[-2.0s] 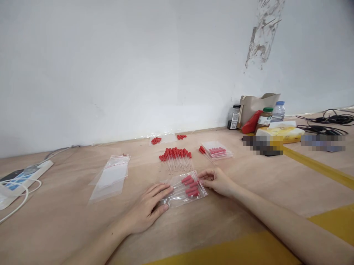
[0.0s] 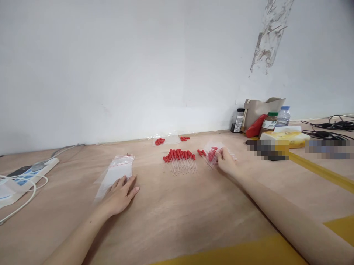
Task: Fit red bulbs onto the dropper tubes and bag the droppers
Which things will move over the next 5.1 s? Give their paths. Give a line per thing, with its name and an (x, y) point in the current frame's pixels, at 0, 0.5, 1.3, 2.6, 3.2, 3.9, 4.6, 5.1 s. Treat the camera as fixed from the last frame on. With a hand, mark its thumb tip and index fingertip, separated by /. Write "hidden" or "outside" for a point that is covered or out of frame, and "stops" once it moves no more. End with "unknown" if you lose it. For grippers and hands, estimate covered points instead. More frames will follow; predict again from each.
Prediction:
clear zip bag: (213, 155) (215, 155) (215, 156) (220, 152) stops
clear zip bag: (113, 178) (115, 178) (117, 179) (188, 198) (189, 197) (191, 195) stops
dropper with red bulb: hidden hidden hidden hidden (217, 173) (204, 191) (192, 195) (194, 198)
left hand: (137, 187)/(134, 177) (136, 186)/(134, 177) (130, 184)/(126, 184) (175, 218)/(184, 200) (173, 211)/(182, 198) (175, 212)/(180, 192) (174, 207)/(183, 195) (173, 207)/(183, 199)
right hand: (216, 152)/(218, 155) (219, 154)/(224, 151) (215, 158)/(216, 157) unknown

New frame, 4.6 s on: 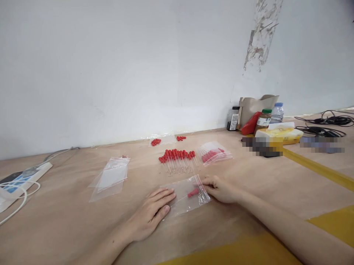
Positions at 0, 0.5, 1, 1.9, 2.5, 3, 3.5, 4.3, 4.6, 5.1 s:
dropper with red bulb: hidden hidden (199, 155) (201, 185) (189, 197) stops
dropper with red bulb: hidden hidden hidden (196, 159) (196, 159) (196, 159) (195, 153) (203, 180) (196, 187) (185, 193)

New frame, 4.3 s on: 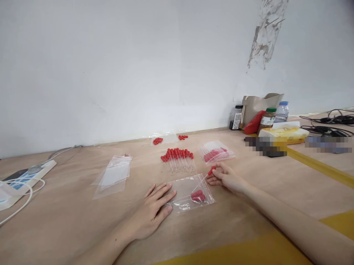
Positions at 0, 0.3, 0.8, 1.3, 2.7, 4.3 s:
dropper with red bulb: (205, 179) (198, 186) (187, 192) stops
dropper with red bulb: hidden hidden hidden (194, 163) (207, 174) (184, 185)
right hand: (209, 170)/(214, 169) (207, 184)/(207, 181) (205, 178)/(204, 179) (192, 160)/(192, 157) (210, 171)/(214, 166) unknown

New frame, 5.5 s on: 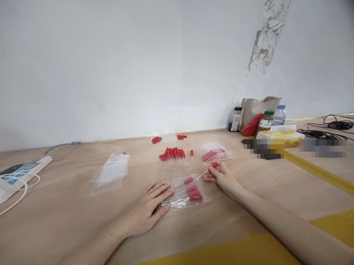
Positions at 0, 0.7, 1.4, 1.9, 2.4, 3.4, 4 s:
clear zip bag: hidden (188, 190) (192, 194) (213, 157) (204, 157) stops
clear zip bag: (109, 178) (109, 178) (109, 178) (109, 173) (109, 173) (173, 198) (176, 197)
dropper with red bulb: (207, 172) (185, 187) hidden hidden hidden hidden hidden
dropper with red bulb: (192, 158) (192, 158) (192, 158) (192, 158) hidden hidden (200, 172)
right hand: (208, 167)/(212, 165) (199, 181)/(199, 173) (197, 182)/(201, 185) (219, 153)/(220, 152) (209, 159)/(217, 168) unknown

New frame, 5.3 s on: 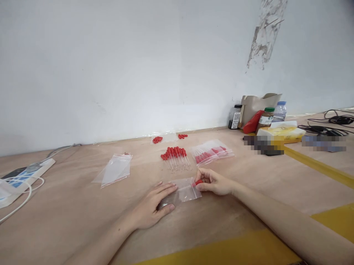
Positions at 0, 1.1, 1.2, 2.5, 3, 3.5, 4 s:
dropper with red bulb: (191, 186) (186, 191) (186, 191) (186, 195) stops
dropper with red bulb: hidden hidden hidden hidden (184, 159) (197, 151) (213, 163)
left hand: (173, 206)/(178, 187) (171, 206)/(176, 191) (171, 206)/(176, 191) (167, 202)/(175, 195) stops
right hand: (197, 188)/(200, 183) (198, 192)/(196, 185) (198, 189)/(196, 183) (192, 157)/(191, 157) (183, 154)/(184, 152) (197, 145)/(195, 146) (211, 158)/(216, 149)

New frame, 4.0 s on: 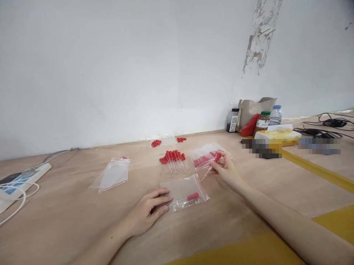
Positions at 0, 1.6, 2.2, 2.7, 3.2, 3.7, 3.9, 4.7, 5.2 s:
dropper with red bulb: (211, 167) (189, 192) (185, 195) stops
dropper with red bulb: hidden hidden hidden (184, 162) (196, 165) (209, 169) (200, 177) (194, 186) (183, 190)
right hand: (210, 162)/(215, 153) (203, 190)/(199, 190) (199, 174)/(198, 173) (185, 161)/(185, 159) unknown

